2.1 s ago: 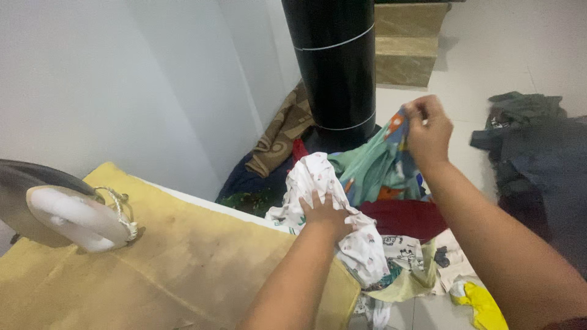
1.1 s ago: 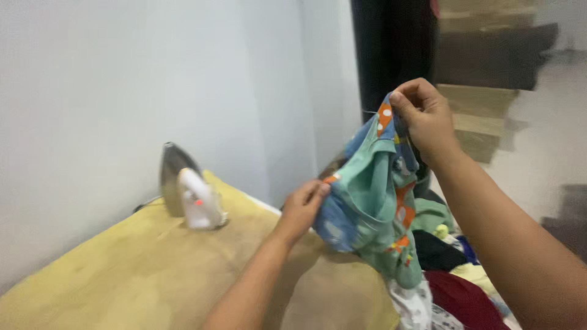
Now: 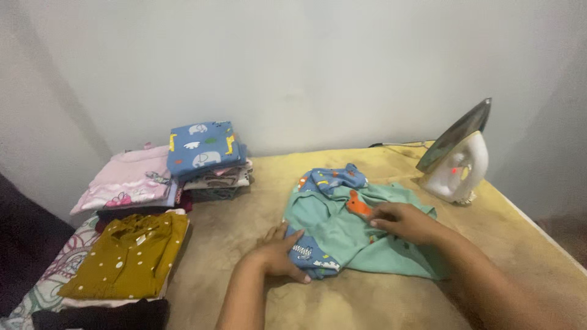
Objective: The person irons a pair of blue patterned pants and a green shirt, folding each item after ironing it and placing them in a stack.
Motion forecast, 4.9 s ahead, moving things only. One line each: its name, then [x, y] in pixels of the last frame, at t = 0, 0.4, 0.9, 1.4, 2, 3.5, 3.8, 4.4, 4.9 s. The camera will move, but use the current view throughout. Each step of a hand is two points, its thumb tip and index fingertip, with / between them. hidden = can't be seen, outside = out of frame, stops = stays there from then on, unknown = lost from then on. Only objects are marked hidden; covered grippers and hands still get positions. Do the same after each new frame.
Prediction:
green giraffe shirt with blue sleeves: [358, 225] [367, 217] [379, 208] [373, 209] [365, 225] [365, 226] [359, 228] [359, 223] [365, 186]
left hand: [302, 280]/[300, 232] [298, 211]/[303, 210] [356, 202]/[350, 214] [326, 193]/[332, 199] [309, 209]/[294, 210] [299, 203]/[293, 197] [313, 230]/[305, 228] [294, 241]/[280, 220] [276, 181]/[271, 166]
right hand: [374, 225]/[369, 220] [408, 202]/[409, 207] [368, 230]/[369, 215] [362, 252]/[356, 239] [342, 291]/[335, 281] [337, 301]/[334, 288] [391, 224]/[392, 227] [446, 216]/[440, 216] [455, 152]/[444, 145]

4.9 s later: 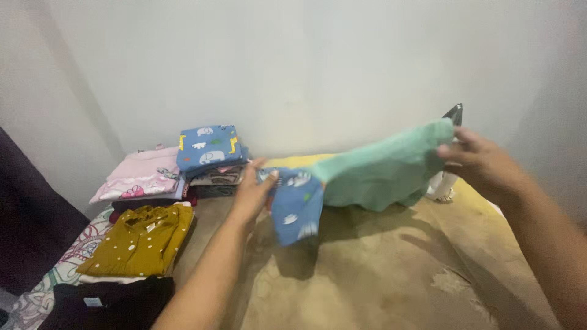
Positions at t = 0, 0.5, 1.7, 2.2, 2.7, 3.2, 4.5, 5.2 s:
green giraffe shirt with blue sleeves: [356, 182] [354, 149] [334, 198] [338, 215] [343, 207] [343, 205] [335, 207] [335, 207]
white electric iron: [447, 174] [447, 174] [447, 174] [447, 174] [447, 174] [447, 174] [447, 174] [345, 217]
left hand: [273, 177]/[269, 164] [215, 92]/[212, 74] [285, 252]/[275, 226] [278, 237]/[268, 234] [321, 216]/[308, 198] [310, 196]/[296, 184] [275, 195]/[268, 190] [279, 205]/[273, 206]
right hand: [438, 149]/[429, 144] [490, 65]/[499, 44] [423, 218]/[421, 218] [409, 223]/[405, 210] [360, 190]/[370, 184] [351, 176]/[360, 161] [456, 179]/[479, 171] [329, 203]/[329, 195]

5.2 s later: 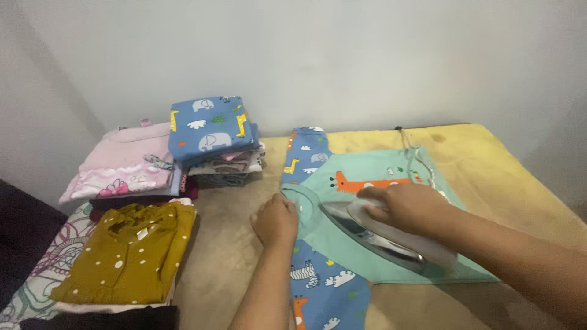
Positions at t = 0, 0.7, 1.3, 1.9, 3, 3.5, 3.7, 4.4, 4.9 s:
green giraffe shirt with blue sleeves: [367, 220] [367, 220] [367, 220] [367, 220] [367, 220] [367, 220] [367, 220] [378, 214] [372, 214]
white electric iron: [393, 234] [362, 223] [380, 265] [430, 262] [403, 201] [412, 176] [438, 176] [508, 180] [508, 180]
left hand: [292, 203]/[284, 204] [286, 201]/[283, 203] [278, 183]/[281, 190] [316, 192]/[305, 186] [337, 206]/[315, 186] [334, 204]/[311, 186] [336, 205]/[312, 185] [294, 186]/[275, 182] [291, 180]/[278, 179]
right hand: [364, 210]/[360, 196] [339, 195]/[342, 184] [355, 249]/[345, 231] [399, 246]/[388, 228] [378, 182]/[379, 171] [392, 153]/[400, 145] [421, 151]/[426, 144] [426, 174]/[441, 182] [413, 174]/[420, 173]

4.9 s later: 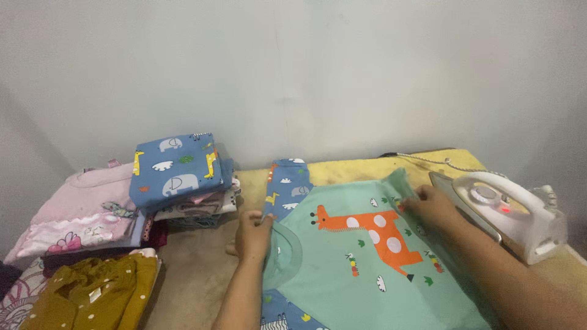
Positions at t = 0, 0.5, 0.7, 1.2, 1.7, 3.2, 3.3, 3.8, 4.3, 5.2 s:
green giraffe shirt with blue sleeves: [358, 257] [358, 188] [367, 116] [355, 231] [353, 235] [356, 244] stops
white electric iron: [503, 215] [503, 215] [503, 215] [503, 215] [503, 215] [487, 212] [486, 207] [386, 268] [359, 240] [430, 215]
left hand: [272, 215]/[259, 214] [242, 128]/[231, 118] [229, 84]/[210, 64] [265, 261]/[258, 251] [261, 270]/[248, 248] [301, 240]/[285, 222] [303, 244]/[286, 227] [302, 241]/[286, 223] stops
right hand: [404, 203]/[411, 201] [459, 117]/[457, 104] [497, 105]/[494, 89] [449, 250]/[444, 246] [454, 253]/[445, 243] [467, 183]/[475, 169] [459, 177]/[467, 167] [354, 237]/[355, 223] [334, 210]/[339, 199] [409, 184]/[415, 177]

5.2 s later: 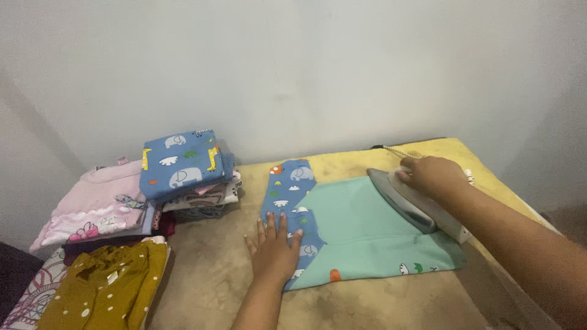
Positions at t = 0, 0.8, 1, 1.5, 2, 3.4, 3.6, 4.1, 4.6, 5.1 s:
white electric iron: [420, 202] [441, 199] [441, 199] [439, 199] [440, 198] [330, 221] [310, 199] [313, 195] [388, 200] [456, 192]
right hand: [400, 174]/[405, 167] [422, 168]/[428, 158] [422, 168]/[428, 159] [421, 169]/[427, 162] [422, 168]/[429, 162] [311, 204]/[313, 189] [294, 186]/[298, 172] [296, 177]/[300, 166] [367, 181]/[376, 173] [434, 167]/[446, 162]

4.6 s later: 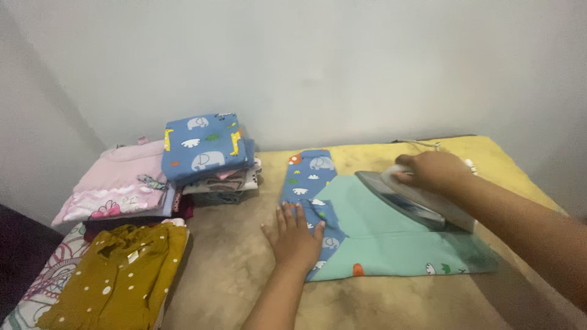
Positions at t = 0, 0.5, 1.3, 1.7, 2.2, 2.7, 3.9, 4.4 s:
white electric iron: [417, 197] [488, 193] [522, 190] stops
left hand: [321, 223]/[296, 204] [321, 222]/[295, 203] [295, 172]/[289, 179] [298, 161]/[299, 164] [288, 242]/[293, 223] [280, 247]/[288, 244] [313, 229]/[280, 211] [304, 242]/[283, 230]
right hand: [395, 176]/[403, 168] [466, 166]/[478, 162] [409, 176]/[400, 168] [406, 178]/[404, 173] [448, 220]/[440, 210] [453, 213]/[447, 200] [406, 212]/[421, 189] [368, 240]/[372, 210]

